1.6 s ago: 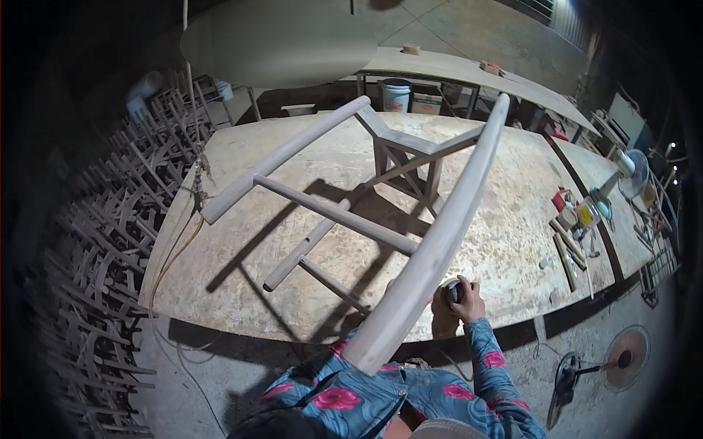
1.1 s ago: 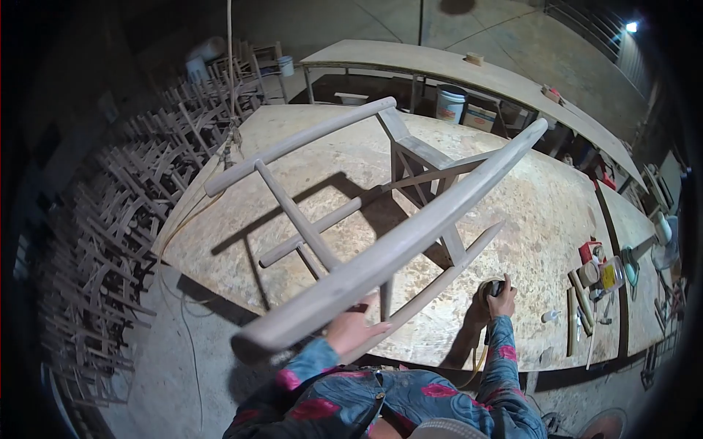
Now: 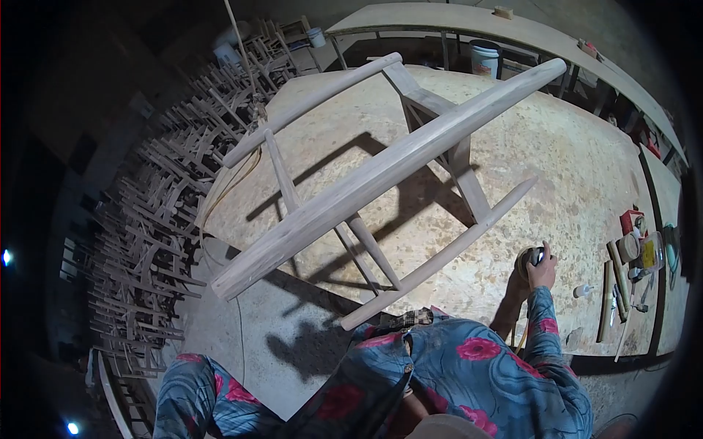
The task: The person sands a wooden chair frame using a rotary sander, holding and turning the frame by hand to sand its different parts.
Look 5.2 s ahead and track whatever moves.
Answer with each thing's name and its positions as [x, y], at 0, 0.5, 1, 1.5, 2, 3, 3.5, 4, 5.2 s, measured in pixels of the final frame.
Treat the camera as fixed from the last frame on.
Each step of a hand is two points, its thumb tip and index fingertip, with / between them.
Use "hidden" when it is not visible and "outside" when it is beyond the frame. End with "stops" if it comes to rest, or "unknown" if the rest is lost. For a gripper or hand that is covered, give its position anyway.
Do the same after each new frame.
wooden chair frame: [390, 170] [390, 170] [390, 170] [388, 171] [376, 160] [395, 133] [392, 134] [389, 134] [398, 117]
rotary sander with yellow hose: [534, 257] [537, 256] [540, 256] hidden hidden [518, 253] [518, 253] [518, 253] [509, 237]

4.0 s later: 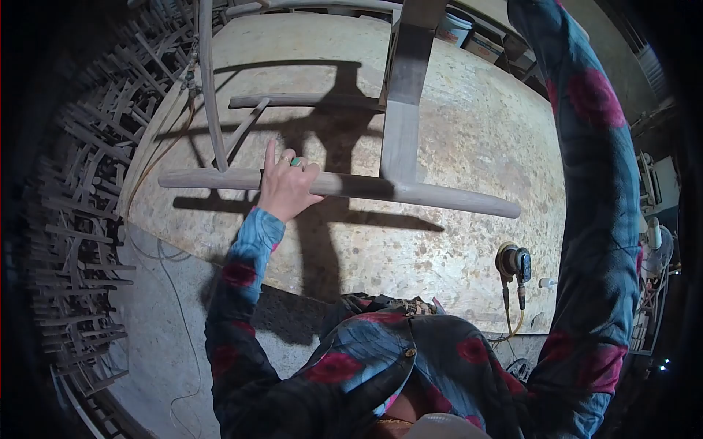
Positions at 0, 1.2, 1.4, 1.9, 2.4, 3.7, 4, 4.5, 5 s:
wooden chair frame: [387, 108] [402, 89] [402, 91] [403, 95] [402, 94] [390, 94] [384, 92] [391, 90] [395, 91]
rotary sander with yellow hose: [513, 261] [506, 244] [512, 214] [501, 180] [484, 173] [429, 116] [436, 115] [434, 118] [447, 123]
left hand: [317, 195]/[311, 172] [388, 189]/[370, 177] [387, 188]/[371, 175] [389, 194]/[372, 181] [389, 197]/[373, 184] [387, 205]/[372, 190] [387, 201]/[371, 188] [390, 204]/[373, 191] [388, 198]/[370, 185]
right hand: outside [504, 251]/[522, 227] [507, 220]/[522, 190] [493, 178]/[498, 149] [478, 172]/[478, 144] [428, 115]/[428, 89] [434, 113]/[436, 86] [435, 117]/[433, 92] [442, 121]/[443, 96]

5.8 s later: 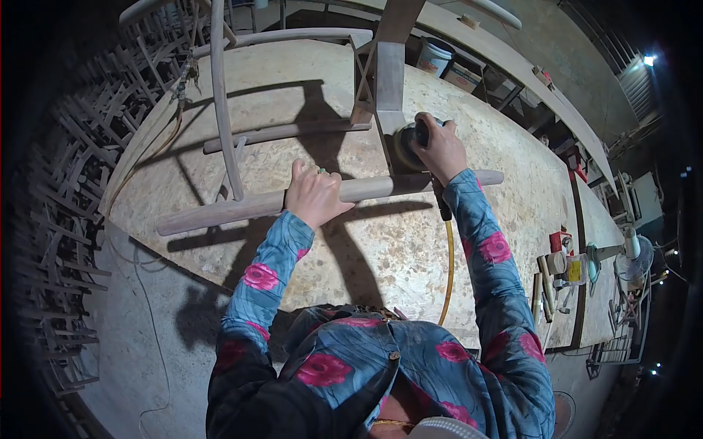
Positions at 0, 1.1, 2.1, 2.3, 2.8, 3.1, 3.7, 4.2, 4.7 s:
wooden chair frame: [362, 112] [359, 108] [358, 108] [358, 109] [360, 108] [359, 108] [366, 111] [381, 104] [380, 175]
rotary sander with yellow hose: [416, 143] [410, 124] [386, 124] [411, 125] [387, 130] [395, 107] [439, 127] [531, 228] [557, 210]
left hand: [350, 204]/[332, 189] [347, 203]/[329, 189] [346, 204]/[331, 189] [347, 202]/[331, 188] [346, 197]/[329, 181] [346, 195]/[329, 181] [345, 197]/[328, 180] [332, 194]/[312, 176] [288, 312]/[261, 290]
right hand: [414, 143]/[418, 119] [406, 117]/[410, 100] [381, 121]/[383, 97] [405, 121]/[409, 101] [386, 128]/[385, 105] [396, 104]/[403, 82] [433, 125]/[436, 106] [530, 230]/[551, 208] [557, 213]/[571, 188]

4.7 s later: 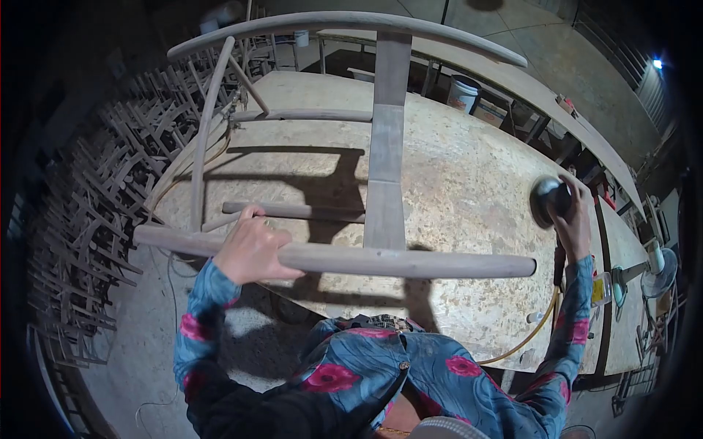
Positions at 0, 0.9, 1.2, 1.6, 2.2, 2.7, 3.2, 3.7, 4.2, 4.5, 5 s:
wooden chair frame: [379, 165] [356, 162] [356, 167] [354, 176] [360, 173] [361, 172] [361, 176] [363, 172] [373, 168] [369, 171] [361, 172]
rotary sander with yellow hose: [551, 201] [387, 131] [389, 139] [378, 148] [394, 142] [385, 133] [380, 142] [390, 137] [394, 134] [397, 158] [394, 139]
left hand: [298, 272]/[280, 249] [297, 282]/[278, 264] [297, 282]/[279, 261] [296, 276]/[278, 256] [297, 269]/[280, 249] [297, 278]/[279, 259] [296, 290]/[280, 268] [297, 292]/[281, 273] [296, 291]/[281, 269] [296, 289]/[280, 269] [295, 281]/[278, 263]
right hand: [552, 204]/[561, 177] [393, 138]/[383, 112] [396, 148]/[385, 123] [384, 159]/[370, 139] [398, 147]/[388, 126] [389, 143]/[377, 122] [386, 147]/[376, 126] [394, 140]/[389, 115] [395, 139]/[393, 114] [401, 164]/[396, 136] [401, 145]/[391, 122]

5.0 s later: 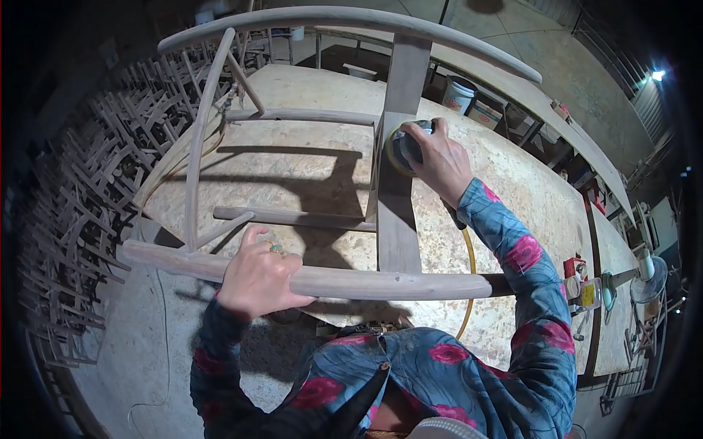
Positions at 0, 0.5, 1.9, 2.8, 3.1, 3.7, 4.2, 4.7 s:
wooden chair frame: [378, 181] [374, 189] [382, 147] [352, 135] [369, 140] [377, 169] [359, 183] [353, 189]
rotary sander with yellow hose: [410, 146] [389, 153] [490, 276] [453, 306] [457, 310] [500, 273] [403, 117] [397, 93]
left hand: [306, 294]/[288, 275] [307, 290]/[289, 269] [310, 249]/[289, 227] [328, 136]/[312, 112] [361, 148]/[360, 150] [272, 160]/[282, 177] [258, 265]/[249, 267] [314, 117]/[296, 96]
right hand: [416, 152]/[408, 129] [393, 166]/[381, 143] [485, 278]/[494, 255] [449, 315]/[470, 293] [451, 320]/[473, 296] [497, 279]/[510, 253] [383, 117]/[376, 103] [380, 93]/[377, 85]

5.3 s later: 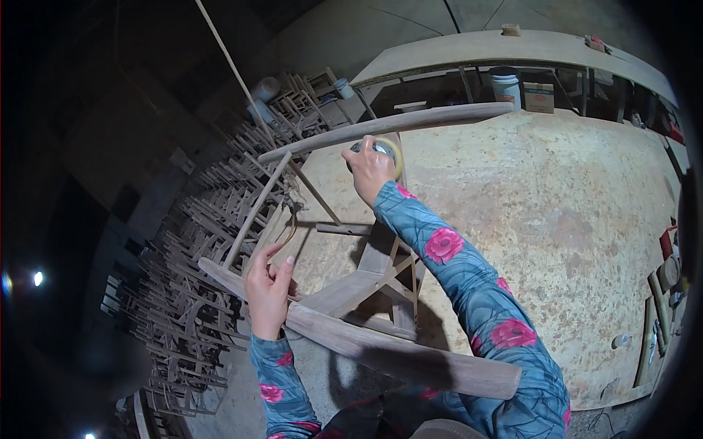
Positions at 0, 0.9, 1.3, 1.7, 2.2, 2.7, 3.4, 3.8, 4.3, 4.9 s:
wooden chair frame: [368, 269] [366, 275] [367, 277] [367, 274] [372, 275] [369, 275] [370, 267] [374, 262] [412, 263] [387, 228]
rotary sander with yellow hose: [376, 157] [389, 163] [383, 191] [382, 154] [381, 191] [386, 167] [388, 208] [495, 270] [414, 354] [437, 360]
left hand: [289, 257]/[282, 248] [286, 253]/[283, 246] [287, 253]/[283, 246] [289, 254]/[284, 247] [291, 255]/[285, 247] [291, 254]/[284, 246] [288, 250]/[284, 242] [314, 338]/[296, 327] [357, 323]/[353, 308] [370, 337]/[365, 322]
right hand: [363, 167]/[352, 157] [375, 169]/[366, 159] [370, 197]/[362, 187] [365, 163]/[357, 154] [362, 199]/[355, 187] [370, 179]/[361, 171] [384, 204]/[371, 185] [477, 288]/[476, 260] [407, 370]/[409, 350] [431, 368]/[442, 353]

